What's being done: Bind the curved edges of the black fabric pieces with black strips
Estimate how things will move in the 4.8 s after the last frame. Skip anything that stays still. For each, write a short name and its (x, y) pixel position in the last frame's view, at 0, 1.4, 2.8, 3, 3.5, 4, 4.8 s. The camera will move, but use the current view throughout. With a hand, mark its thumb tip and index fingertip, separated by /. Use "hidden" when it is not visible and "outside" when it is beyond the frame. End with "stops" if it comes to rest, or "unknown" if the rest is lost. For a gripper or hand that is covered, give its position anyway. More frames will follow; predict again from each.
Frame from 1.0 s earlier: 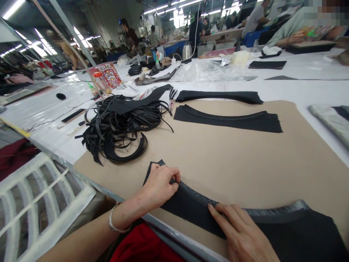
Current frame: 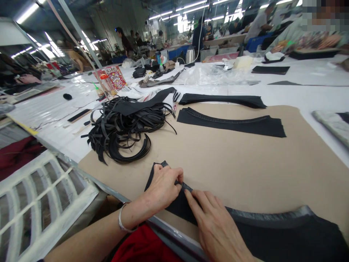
curved black fabric piece with edge strip: (219, 223) (203, 213) (178, 207) (176, 204) (172, 203) (175, 204) (180, 205)
left hand: (177, 185)/(181, 183) (168, 173)/(167, 170) (153, 180)/(160, 174) (151, 180)/(158, 173) (152, 180)/(157, 173) (151, 180)/(157, 172) (154, 167)/(161, 162)
right hand: (204, 215)/(187, 192) (192, 207)/(179, 187) (167, 177)/(164, 178) (166, 177)/(164, 177) (161, 175)/(163, 175) (164, 178)/(162, 174) (168, 174)/(168, 166)

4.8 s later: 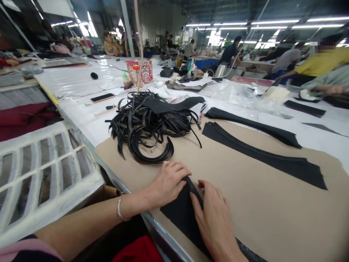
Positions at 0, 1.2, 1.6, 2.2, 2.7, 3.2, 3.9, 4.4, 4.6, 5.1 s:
curved black fabric piece with edge strip: (214, 240) (224, 248) (224, 248) (221, 246) (221, 245) (221, 246) outside outside outside outside
left hand: (184, 181)/(192, 178) (185, 177)/(188, 185) (178, 172)/(189, 179) (176, 188)/(186, 189) (174, 190)/(184, 187) (172, 193)/(181, 190) (196, 200)/(205, 199) (203, 207)/(212, 218) (201, 206)/(211, 219) (199, 207)/(210, 220)
right hand: (196, 193)/(197, 183) (196, 199)/(189, 190) (198, 206)/(189, 190) (198, 206)/(188, 185) (196, 201)/(186, 181) (192, 202)/(182, 176) (210, 216)/(205, 202) (220, 228)/(216, 223) (221, 231)/(219, 228) (232, 243)/(225, 237)

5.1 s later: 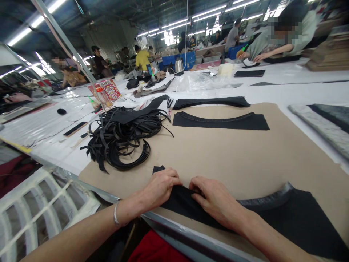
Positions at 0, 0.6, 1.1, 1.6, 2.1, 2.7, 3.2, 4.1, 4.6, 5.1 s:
left hand: (172, 183)/(183, 188) (171, 193)/(184, 188) (182, 191)/(194, 187) (183, 212)/(193, 198) (172, 194)/(177, 186) (171, 201)/(181, 197) (171, 200)/(182, 195) (190, 200)/(201, 201) (194, 201)/(206, 203) (197, 202)/(208, 203)
right hand: (198, 196)/(192, 194) (201, 197)/(195, 199) (204, 199)/(196, 201) (204, 200)/(196, 203) (200, 203)/(197, 204) (199, 202)/(198, 204) (199, 202)/(199, 204) (209, 205)/(209, 203) (218, 207)/(211, 207) (219, 205)/(213, 207)

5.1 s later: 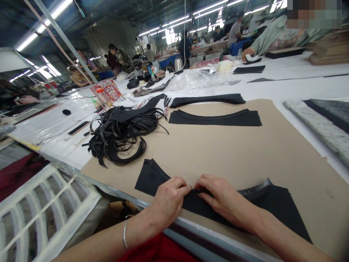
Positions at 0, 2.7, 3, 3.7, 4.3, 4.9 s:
curved black fabric piece with edge strip: (201, 204) hidden (183, 188) (201, 210) (202, 209) (205, 211)

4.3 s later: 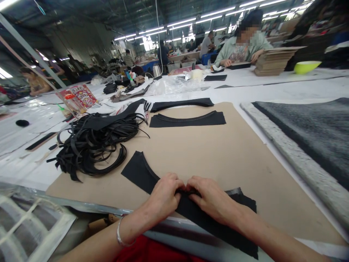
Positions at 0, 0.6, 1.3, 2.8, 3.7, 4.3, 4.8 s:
left hand: (177, 193)/(185, 194) (177, 204)/(188, 194) (175, 206)/(187, 192) (198, 218)/(211, 202) (207, 207)/(213, 200) (222, 210)/(232, 210) (225, 217)/(233, 205)
right hand: (196, 196)/(190, 196) (198, 198)/(192, 203) (204, 202)/(201, 198) (223, 206)/(218, 209) (233, 208)/(228, 202) (241, 206)/(238, 208) (245, 206)/(241, 209)

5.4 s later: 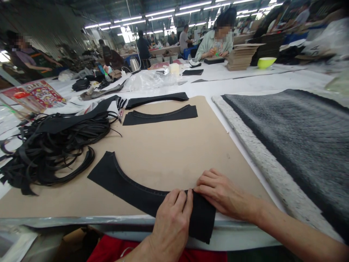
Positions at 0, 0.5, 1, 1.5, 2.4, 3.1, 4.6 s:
curved black fabric piece with edge strip: (147, 199) (145, 200) (145, 200) (143, 198) (141, 198) stops
left hand: (184, 208)/(193, 191) (184, 207)/(196, 188) (188, 203)/(198, 190) (190, 206)/(198, 190) (193, 210)/(202, 195) (189, 208)/(197, 190) (188, 209)/(197, 190)
right hand: (202, 194)/(197, 197) (206, 192)/(202, 193) (213, 193)/(204, 192) (217, 193)/(206, 187) (207, 185)/(210, 193) (207, 186)/(209, 193) (211, 180)/(207, 180)

